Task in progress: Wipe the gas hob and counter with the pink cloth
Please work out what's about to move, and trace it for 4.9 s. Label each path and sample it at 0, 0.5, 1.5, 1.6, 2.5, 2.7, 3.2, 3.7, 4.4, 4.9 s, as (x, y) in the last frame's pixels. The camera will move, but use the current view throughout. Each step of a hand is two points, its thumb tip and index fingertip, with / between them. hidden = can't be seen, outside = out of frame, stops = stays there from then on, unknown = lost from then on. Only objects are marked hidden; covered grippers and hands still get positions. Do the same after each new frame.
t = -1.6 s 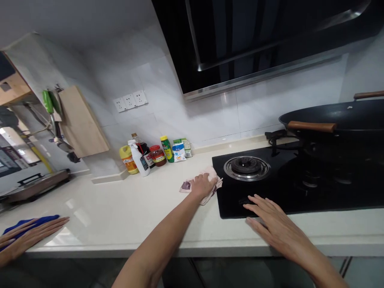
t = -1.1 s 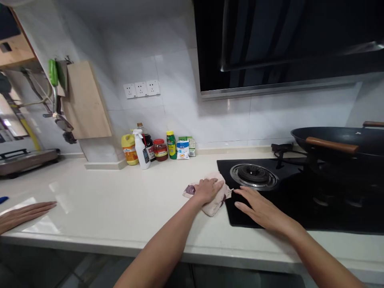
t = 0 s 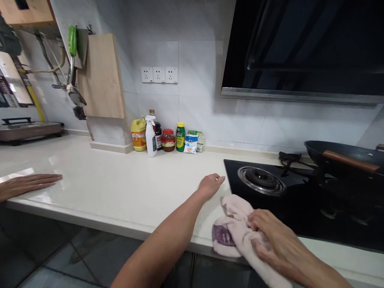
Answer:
pink cloth with purple patch: (241, 233) (261, 210) (240, 204) (250, 203) (240, 217) (228, 218) (283, 227) (315, 232) (243, 222) (238, 207)
left hand: (224, 178)/(222, 182) (227, 180)/(225, 185) (226, 178)/(224, 183) (227, 179)/(224, 185) (229, 183)/(226, 187) (229, 185)/(226, 188) (230, 188)/(227, 189) (231, 190)/(228, 190) stops
right hand: (258, 239)/(253, 235) (267, 205)/(267, 207) (239, 203)/(238, 199) (250, 200)/(250, 197) (239, 218)/(239, 211) (228, 222)/(228, 214) (288, 233)/(287, 225) (315, 237)/(319, 238) (245, 223)/(243, 218) (238, 204)/(239, 203)

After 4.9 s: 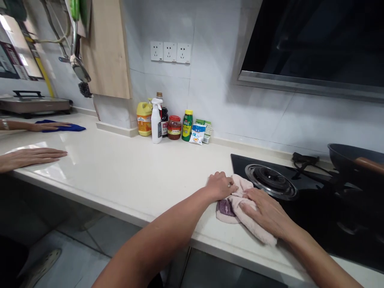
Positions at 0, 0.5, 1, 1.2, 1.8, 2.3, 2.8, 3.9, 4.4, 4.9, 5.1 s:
pink cloth with purple patch: (242, 206) (240, 183) (245, 180) (242, 184) (242, 182) (242, 204) (246, 189) (246, 188) (255, 193) (250, 204) (269, 203)
left hand: (238, 188)/(233, 186) (237, 181)/(233, 176) (236, 179)/(233, 173) (233, 175)/(229, 171) (230, 172)/(230, 177) (232, 176)/(232, 179) (235, 178)/(234, 182) (238, 184)/(234, 183) (240, 185)/(235, 179) stops
right hand: (243, 203)/(244, 202) (236, 181)/(238, 180) (245, 179)/(246, 176) (241, 190)/(239, 182) (243, 182)/(242, 179) (241, 204)/(240, 197) (246, 187)/(246, 184) (246, 188)/(247, 186) (254, 190)/(254, 188) (249, 198)/(251, 194) (259, 191)/(268, 194)

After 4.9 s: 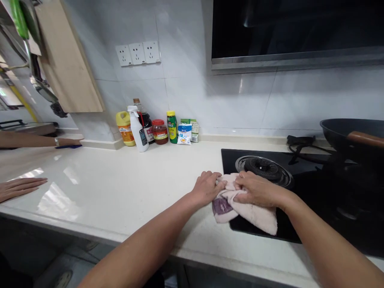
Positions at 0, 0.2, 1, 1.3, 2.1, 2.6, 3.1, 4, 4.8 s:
pink cloth with purple patch: (239, 204) (260, 199) (237, 200) (258, 198) (241, 213) (236, 186) (230, 199) (232, 192) (227, 164)
left hand: (225, 182)/(222, 178) (226, 183)/(223, 179) (227, 185)/(224, 181) (227, 185)/(223, 180) (227, 184)/(224, 181) (226, 184)/(223, 178) (228, 184)/(224, 177) (242, 206)/(230, 176) (235, 167)/(231, 157)
right hand: (236, 199)/(239, 194) (248, 188)/(259, 190) (234, 189)/(234, 187) (249, 184)/(255, 185) (240, 214)/(235, 200) (236, 181)/(236, 178) (227, 195)/(223, 185) (238, 170)/(236, 175) (241, 160)/(239, 166)

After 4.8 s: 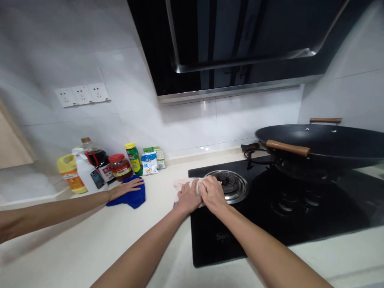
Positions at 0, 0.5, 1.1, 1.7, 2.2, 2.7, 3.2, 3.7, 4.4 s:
pink cloth with purple patch: (191, 190) (192, 180) (195, 213) (188, 187) (186, 187) (177, 194) (175, 197) (178, 210) (184, 218)
left hand: (200, 190)/(197, 180) (196, 180)/(194, 172) (207, 218)/(200, 204) (197, 189)/(196, 179) (192, 189)/(189, 180) (183, 192)/(175, 188) (184, 195)/(178, 191) (192, 200)/(187, 199) (199, 208)/(198, 205)
right hand: (201, 184)/(201, 191) (195, 187)/(196, 191) (196, 188)/(197, 194) (196, 189)/(197, 195) (195, 191)/(196, 194) (195, 192)/(195, 195) (195, 194)/(196, 199) (196, 194)/(197, 198) (199, 188)/(200, 197)

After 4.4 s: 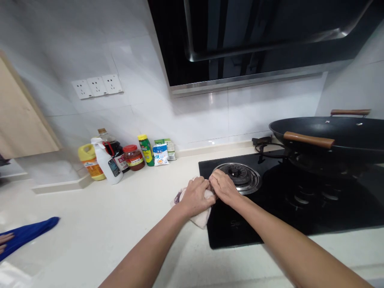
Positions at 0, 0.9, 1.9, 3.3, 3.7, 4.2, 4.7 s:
pink cloth with purple patch: (197, 205) (201, 203) (180, 192) (191, 197) (179, 191) (174, 192) (179, 241)
left hand: (212, 196)/(210, 193) (215, 195)/(213, 191) (191, 182)/(186, 180) (205, 189)/(203, 185) (190, 183)/(187, 180) (188, 185)/(184, 178) (195, 240)/(197, 218)
right hand: (212, 177)/(212, 185) (212, 177)/(215, 186) (208, 182)/(211, 190) (207, 185)/(210, 192) (208, 193)/(208, 193) (208, 194)/(207, 188) (208, 195)/(207, 189)

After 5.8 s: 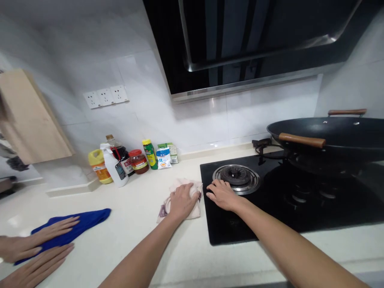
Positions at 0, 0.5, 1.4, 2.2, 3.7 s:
pink cloth with purple patch: (182, 201) (181, 200) (180, 209) (189, 190) (200, 197)
left hand: (197, 192)/(193, 185) (198, 197)/(194, 186) (179, 183)/(182, 181) (176, 181)/(179, 179) (194, 193)/(197, 193)
right hand: (208, 194)/(207, 190) (209, 194)/(207, 191) (181, 220)/(180, 207) (198, 192)/(196, 186) (205, 201)/(207, 193)

